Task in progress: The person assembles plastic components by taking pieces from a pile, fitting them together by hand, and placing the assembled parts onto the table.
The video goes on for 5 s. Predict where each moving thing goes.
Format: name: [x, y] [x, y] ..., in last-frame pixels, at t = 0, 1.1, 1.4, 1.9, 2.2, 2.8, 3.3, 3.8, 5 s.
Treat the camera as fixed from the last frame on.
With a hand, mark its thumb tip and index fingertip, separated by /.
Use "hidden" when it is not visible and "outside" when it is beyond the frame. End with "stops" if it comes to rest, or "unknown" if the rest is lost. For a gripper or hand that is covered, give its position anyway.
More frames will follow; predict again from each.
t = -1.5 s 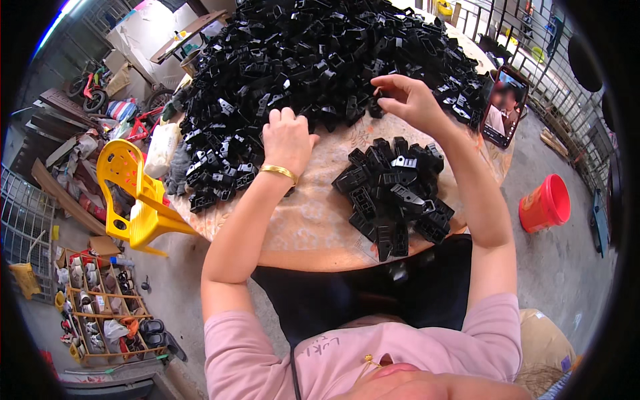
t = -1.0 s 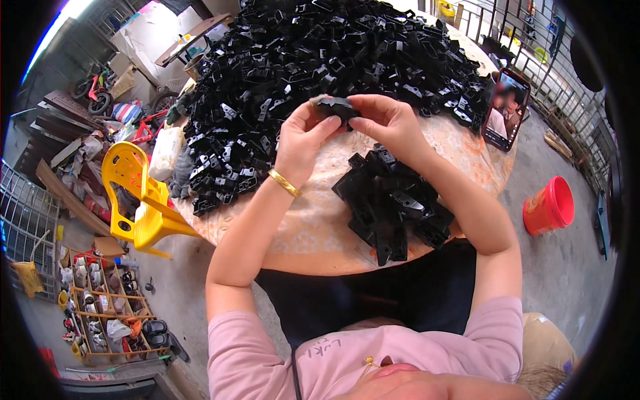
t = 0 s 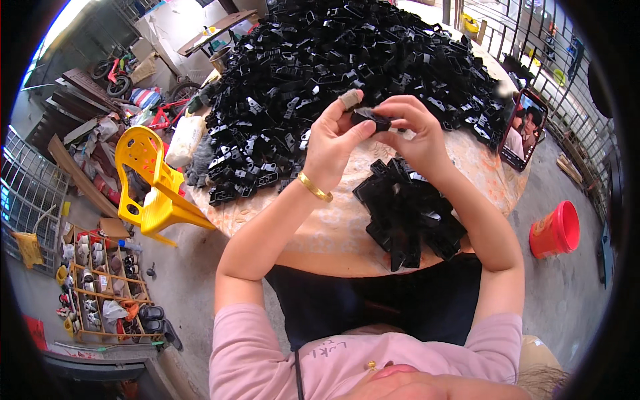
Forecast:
small heap of assembled black plastic parts: [408, 213] [408, 213] [408, 213] [408, 213] [408, 213] [408, 213] [408, 213] [416, 238] hidden
black plastic clip: [370, 120] [395, 208] [395, 208] [395, 208] [395, 208] [395, 208] [395, 208] [401, 235] hidden
black plastic clip: hidden [330, 120] [339, 113] [341, 115] [360, 113] [357, 109] hidden hidden hidden
left hand: [370, 125]/[362, 97] [336, 126]/[326, 115] [346, 120]/[348, 114] [343, 113]/[344, 101] [352, 116]/[356, 105] [360, 110]/[353, 92] [373, 149]/[381, 137] [409, 183]/[411, 176] [260, 143]/[255, 127]
right hand: [377, 136]/[379, 109] [400, 127]/[400, 117] [415, 99]/[415, 86] [421, 86]/[423, 78] [375, 119]/[370, 98] [368, 126]/[369, 94] [395, 134]/[388, 141] [424, 183]/[411, 179] [342, 230]/[326, 208]

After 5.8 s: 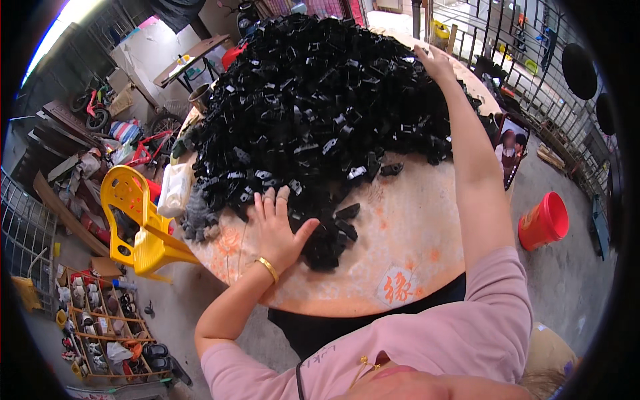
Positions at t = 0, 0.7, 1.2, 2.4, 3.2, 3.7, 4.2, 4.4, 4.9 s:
large pile of black plastic pieces: [325, 115] [337, 138] [358, 158] [353, 134] stops
black plastic clip: hidden hidden hidden hidden [381, 153] [376, 173] [375, 165] [375, 166] [379, 174]
left hand: [315, 221]/[283, 189] [351, 259]/[327, 205] [413, 263]/[429, 243] [362, 204]/[365, 188] [355, 163]/[360, 150] [349, 161]/[363, 162] [363, 178]/[363, 167] [362, 174]/[360, 159] [373, 180]/[366, 157]
right hand: [413, 47]/[426, 43] [351, 104]/[356, 86] [365, 141]/[366, 122] [401, 163]/[398, 144] [385, 156]/[385, 130] [375, 183]/[370, 155] [376, 177]/[374, 149] [376, 179]/[373, 153] [371, 184]/[378, 148]

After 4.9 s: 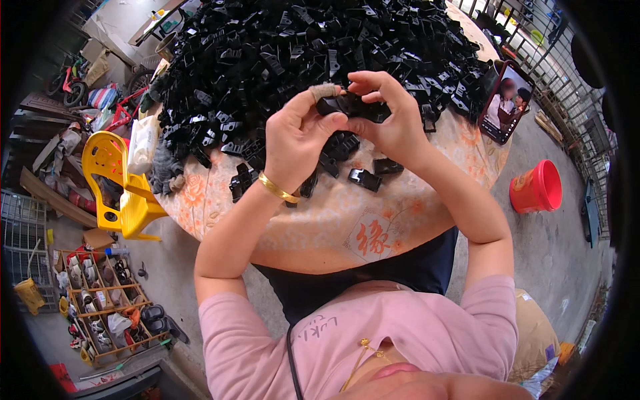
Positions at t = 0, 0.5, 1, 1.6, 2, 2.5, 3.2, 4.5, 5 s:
black plastic clip: [342, 105] [380, 221] stops
black plastic clip: hidden [345, 143] [344, 109] [337, 109] [331, 110] [358, 214] [368, 219] stops
black plastic clip: [364, 179] [364, 179] [364, 179] [364, 179] [364, 179] [359, 174] [328, 132] [324, 149] [355, 215]
black plastic clip: [388, 166] [388, 166] [388, 166] [388, 166] [388, 166] hidden hidden hidden [382, 154]
left hand: [345, 116]/[337, 89] [353, 228]/[368, 199] [331, 117]/[333, 99] [340, 120]/[331, 89] [335, 116]/[327, 82] [361, 237]/[364, 193] [311, 141]/[311, 129] [323, 153]/[312, 119] [370, 204]/[361, 178]
right hand: [344, 121]/[352, 79] [362, 141]/[348, 132] [355, 106]/[344, 99] [355, 114]/[349, 103] [346, 125]/[338, 80] [368, 182]/[357, 161] [341, 143]/[329, 117] [339, 171]/[337, 146] [399, 166]/[391, 145]

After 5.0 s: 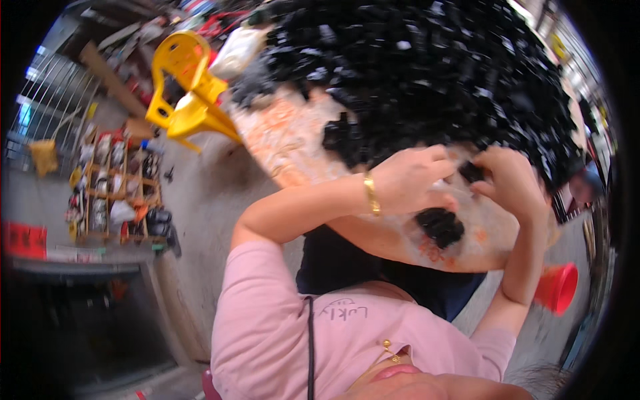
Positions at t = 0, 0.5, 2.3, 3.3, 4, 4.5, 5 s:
black plastic clip: [471, 172] [455, 134] [448, 137] [455, 180] stops
black plastic clip: hidden hidden hidden [433, 142] [430, 138] [428, 152] [456, 198]
left hand: [445, 210]/[447, 183] [433, 157]/[426, 139] [428, 150]/[436, 119] [424, 148]/[429, 125] [429, 148]/[432, 129] [435, 158]/[441, 132] [396, 181]/[390, 159]
right hand: [479, 191]/[481, 169] [465, 152]/[460, 128] [446, 147]/[451, 123] [434, 163]/[438, 138] [431, 159]/[435, 132] [458, 145]/[456, 135] [461, 147]/[463, 132]

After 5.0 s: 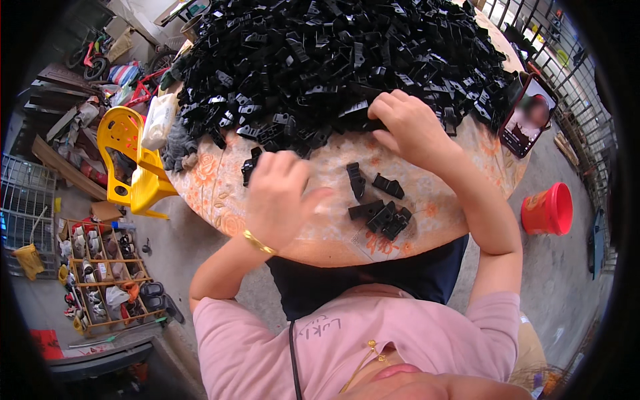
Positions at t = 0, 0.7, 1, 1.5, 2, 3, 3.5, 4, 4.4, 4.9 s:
black plastic clip: [362, 120] [369, 97] [367, 115] [356, 102] [351, 115] [453, 192] stops
black plastic clip: hidden hidden hidden hidden hidden [402, 140] [366, 123] [363, 120] [353, 117] [361, 123]
left hand: [324, 193]/[309, 175] [362, 156]/[376, 134] [355, 126]/[354, 110] [342, 114]/[349, 97] [351, 119]/[347, 95] [350, 172]/[340, 146] [344, 119]/[346, 110] [339, 122]/[346, 105] [352, 128]/[344, 100] [363, 145]/[340, 85]
right hand: [383, 132]/[379, 117] [376, 106]/[366, 85] [362, 124]/[358, 101] [365, 112]/[363, 96] [357, 132]/[357, 105] [409, 148]/[409, 133] [371, 119]/[365, 101] [366, 124]/[360, 103] [359, 133]/[356, 109] [364, 124]/[360, 102]

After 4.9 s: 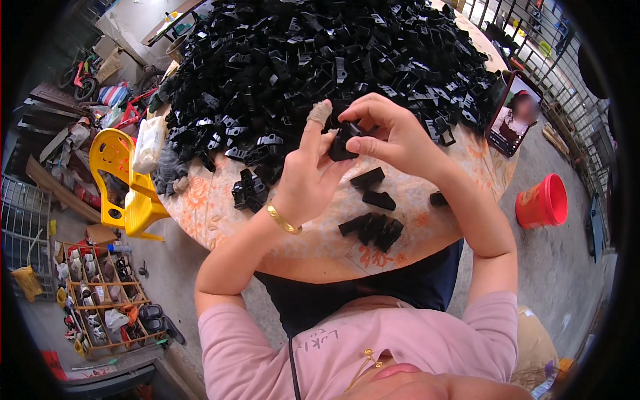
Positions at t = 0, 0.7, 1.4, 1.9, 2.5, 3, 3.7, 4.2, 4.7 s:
black plastic clip: [344, 141] [403, 214] stops
black plastic clip: hidden [368, 134] [338, 124] [337, 128] [357, 172] [383, 208] stops
black plastic clip: hidden hidden hidden hidden hidden hidden [344, 118] [340, 140] [342, 195]
left hand: [349, 160]/[323, 102] [356, 167]/[349, 146] [334, 136]/[334, 118] [337, 139]/[333, 115] [360, 188]/[367, 158] [349, 128]/[357, 104] [346, 128]/[344, 102] [348, 143]/[353, 111] [336, 146]/[324, 130]
right hand: [350, 139]/[344, 117] [390, 138]/[381, 129] [354, 133]/[357, 122] [352, 140]/[356, 135] [380, 137]/[372, 128] [388, 143]/[381, 132] [358, 131]/[360, 113] [354, 161]/[343, 122] [371, 123]/[354, 106]

